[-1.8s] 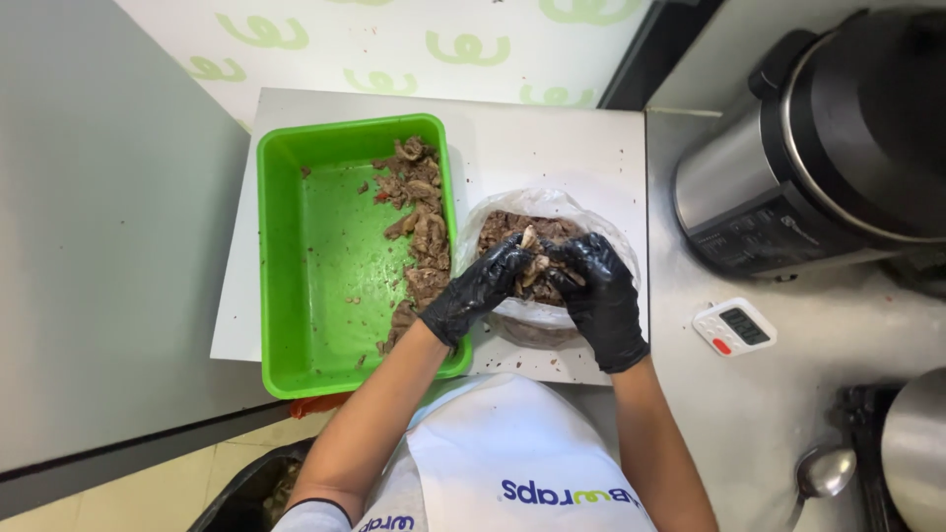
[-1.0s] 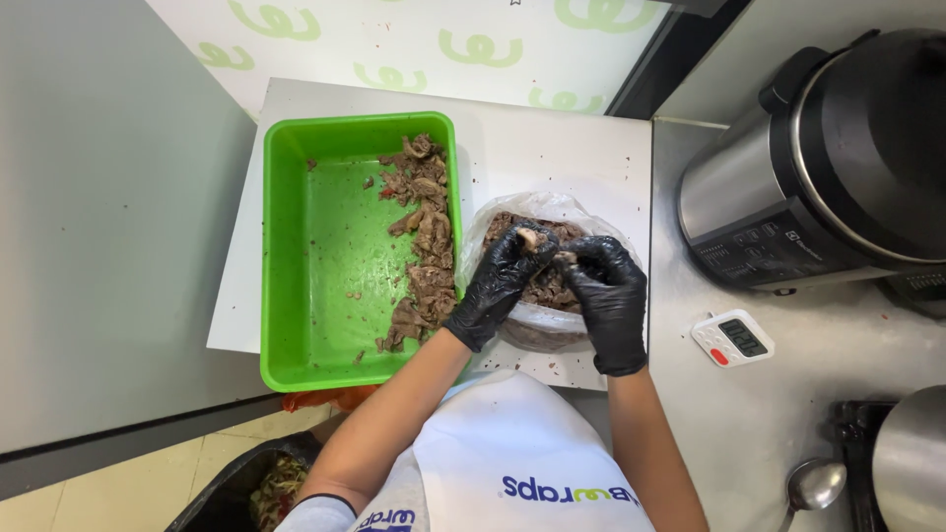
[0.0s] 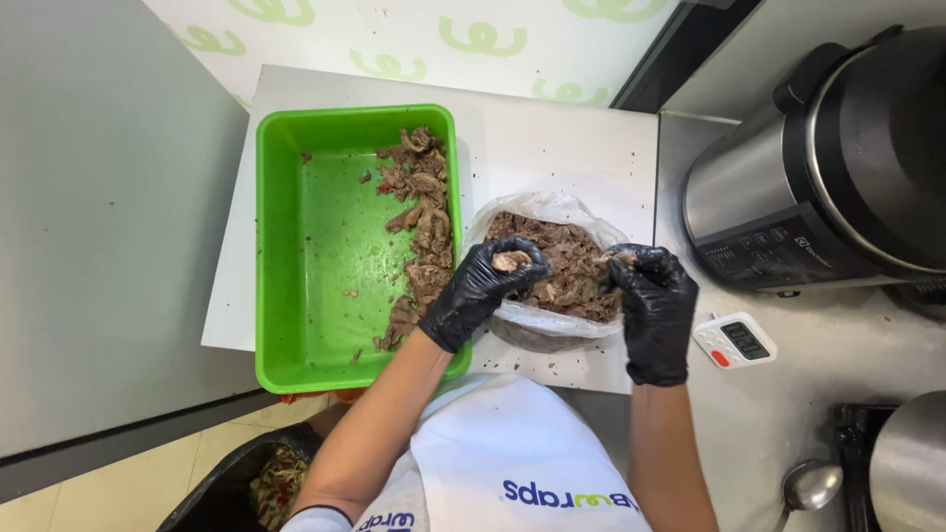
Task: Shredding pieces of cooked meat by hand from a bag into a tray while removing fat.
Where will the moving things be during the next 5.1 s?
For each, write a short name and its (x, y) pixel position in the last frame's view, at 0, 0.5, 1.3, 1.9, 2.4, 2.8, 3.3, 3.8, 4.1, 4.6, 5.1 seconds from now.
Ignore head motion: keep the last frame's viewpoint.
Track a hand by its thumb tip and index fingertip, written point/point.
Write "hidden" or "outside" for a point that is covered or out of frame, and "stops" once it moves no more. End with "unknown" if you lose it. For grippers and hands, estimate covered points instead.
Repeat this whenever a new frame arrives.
fatty piece of cooked meat: (510, 262) (539, 275) (520, 258) (524, 249) (531, 239) (547, 223) (556, 236) (532, 228) (507, 218) (523, 254) (520, 265)
left hand: (552, 274)/(549, 260) (565, 278)/(561, 252) (546, 271)/(545, 256) (534, 258)/(541, 245) (524, 227)/(539, 219) (548, 227)/(549, 217) (556, 236)/(548, 242) (535, 231)/(530, 228) (500, 233)/(505, 216) (551, 263)/(535, 256) (550, 273)/(535, 269)
right hand: (602, 258)/(618, 254) (571, 267)/(582, 255) (556, 270)/(552, 245) (578, 262)/(582, 244) (552, 245)/(562, 226) (546, 256)/(559, 239) (550, 258)/(562, 249) (579, 258)/(586, 253) (597, 257)/(610, 246) (555, 280)/(561, 272) (553, 275)/(558, 263)

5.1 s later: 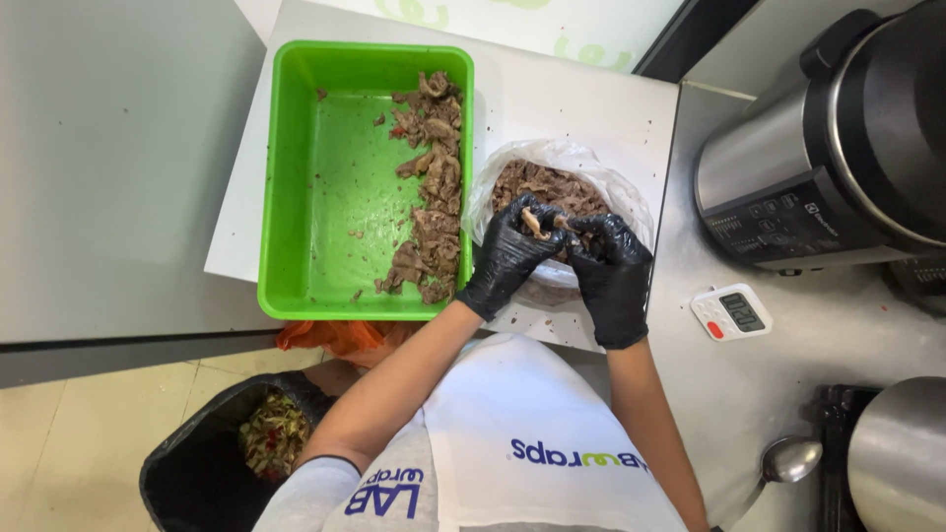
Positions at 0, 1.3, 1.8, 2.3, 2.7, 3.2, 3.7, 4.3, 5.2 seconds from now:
fatty piece of cooked meat: (534, 223) (524, 215) (529, 218) (532, 228) (528, 222) (539, 227) (543, 225) (514, 214) (521, 222)
left hand: (563, 233)/(549, 227) (548, 227)/(537, 218) (557, 229)/(549, 220) (572, 237)/(557, 228) (559, 231)/(550, 214) (562, 234)/(559, 213) (560, 237)/(560, 217) (520, 186)/(530, 183) (499, 185)/(526, 196)
right hand: (568, 233)/(575, 220) (579, 216)/(577, 203) (566, 230)/(574, 217) (579, 216)/(590, 208) (590, 217)/(595, 206) (567, 231)/(574, 210) (594, 222)/(596, 207) (575, 246)/(561, 233) (572, 201)/(575, 175)

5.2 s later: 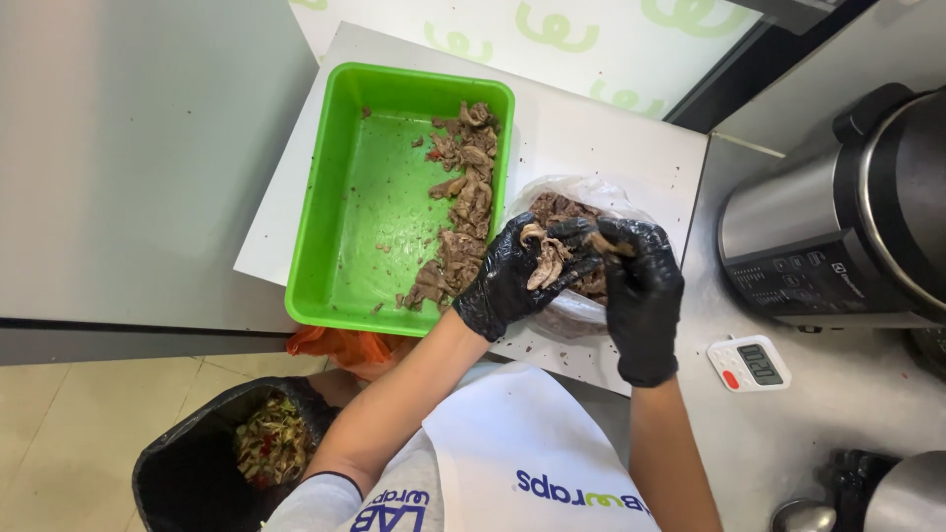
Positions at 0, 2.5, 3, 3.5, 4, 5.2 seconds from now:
handful of cooked meat pieces: (424, 285) (434, 305) (416, 316) (358, 240) (379, 245) (388, 222)
small clump of cooked meat: (455, 285) (455, 285) (455, 285) hidden hidden (519, 264)
left hand: (526, 222)/(553, 235) (422, 314)/(446, 287) (415, 315)/(424, 312) (377, 239)/(372, 226) (397, 244)/(398, 235) (402, 215)/(392, 200)
right hand: (604, 245)/(609, 221) (745, 470)/(749, 445) (534, 341)/(529, 320) (403, 298)/(400, 282) (442, 317)/(439, 312) (513, 227)/(523, 242)

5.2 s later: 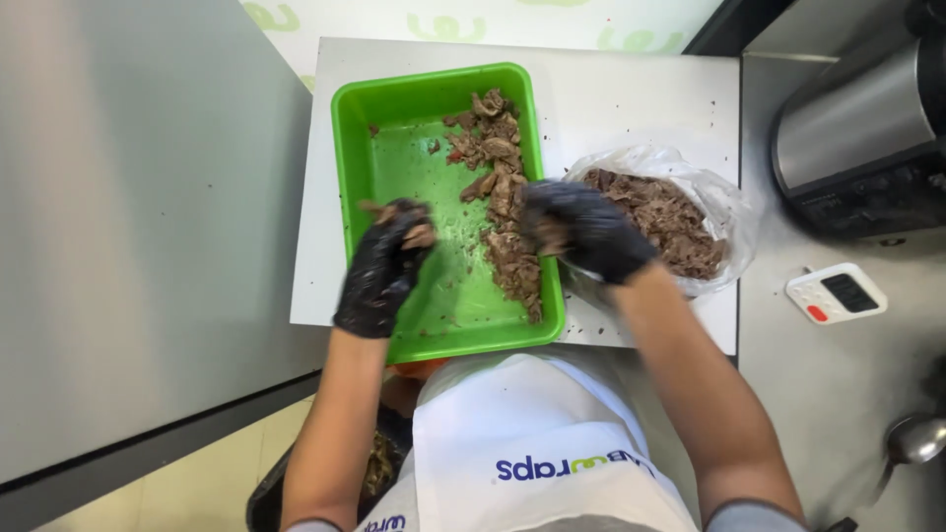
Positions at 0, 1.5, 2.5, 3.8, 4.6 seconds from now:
handful of cooked meat pieces: (405, 226) (622, 194) (619, 191) (632, 211) (629, 201)
left hand: (420, 213)/(407, 201) (630, 187)/(637, 176) (616, 204)/(630, 171) (655, 203)/(649, 182) (623, 199)/(642, 192)
right hand: (535, 197)/(549, 211) (653, 208)/(651, 191) (644, 218)/(652, 204) (658, 237)/(677, 219) (639, 207)/(660, 177)

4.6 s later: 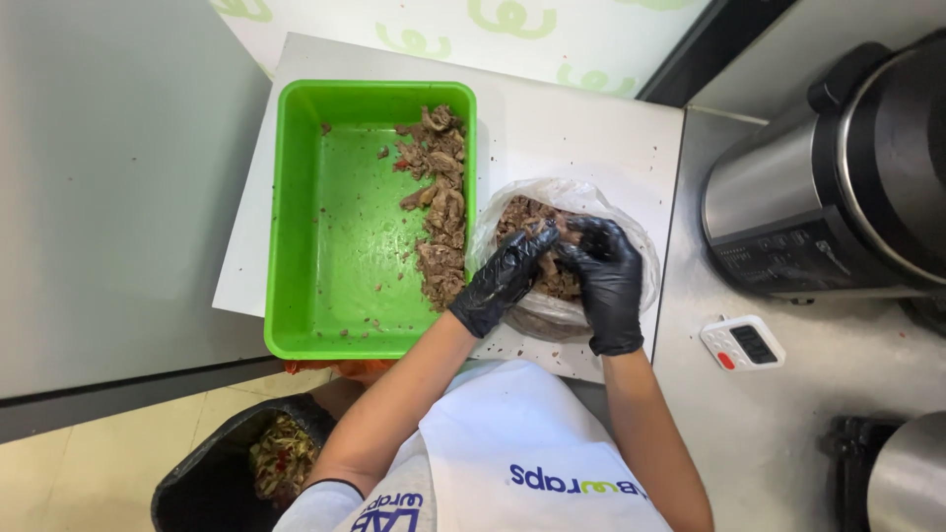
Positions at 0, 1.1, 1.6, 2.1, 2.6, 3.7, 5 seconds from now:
handful of cooked meat pieces: (544, 231) (547, 248) (558, 247) (524, 235) (539, 237) (609, 251) (616, 258)
left hand: (542, 227)/(561, 222) (564, 247)/(557, 241) (566, 271)/(556, 241) (550, 255)/(545, 237) (559, 253)/(551, 231) (554, 234)/(544, 224) (551, 251)/(551, 225)
right hand: (548, 238)/(569, 213) (552, 264)/(564, 239) (562, 249)/(581, 236) (596, 239)/(592, 230) (557, 264)/(564, 238) (574, 260)/(597, 244) (570, 244)/(592, 239)

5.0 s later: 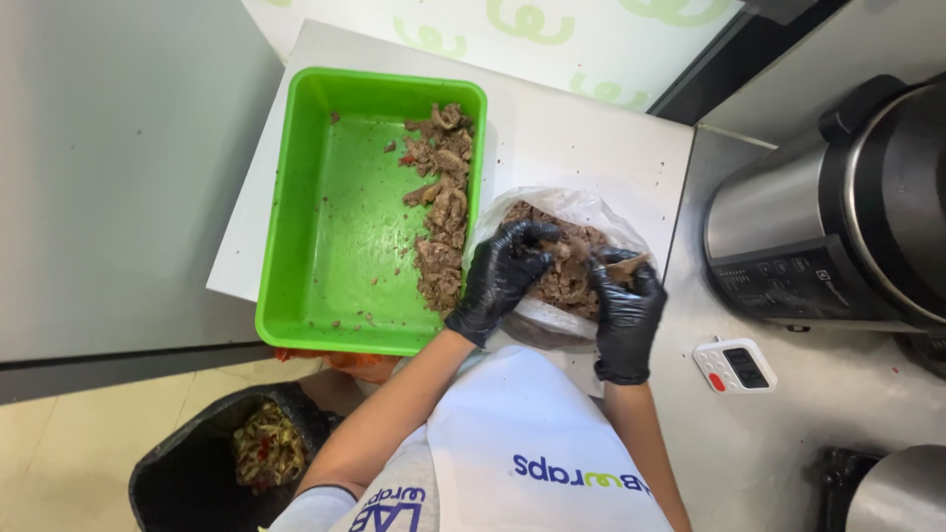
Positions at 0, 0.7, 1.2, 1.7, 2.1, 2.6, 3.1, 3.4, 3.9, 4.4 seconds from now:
handful of cooked meat pieces: (624, 269) (601, 263) (595, 260) (573, 268) (574, 271) (597, 267) (600, 256) (592, 263) hidden hidden
left hand: (560, 258)/(561, 232) (555, 273)/(553, 262) (544, 264)/(549, 243) (554, 270)/(563, 253) (552, 278)/(561, 266) (574, 281)/(577, 271) (575, 271)/(592, 238) (552, 279)/(565, 264) (566, 256)/(558, 247) (568, 238)/(565, 228)
right hand: (579, 252)/(601, 249) (585, 258)/(587, 252) (577, 264)/(589, 255) (554, 275)/(568, 266) (559, 272)/(574, 265) (587, 279)/(606, 259) (589, 278)/(608, 263) (562, 277)/(575, 257) (557, 275)/(571, 250) (571, 298)/(571, 282)

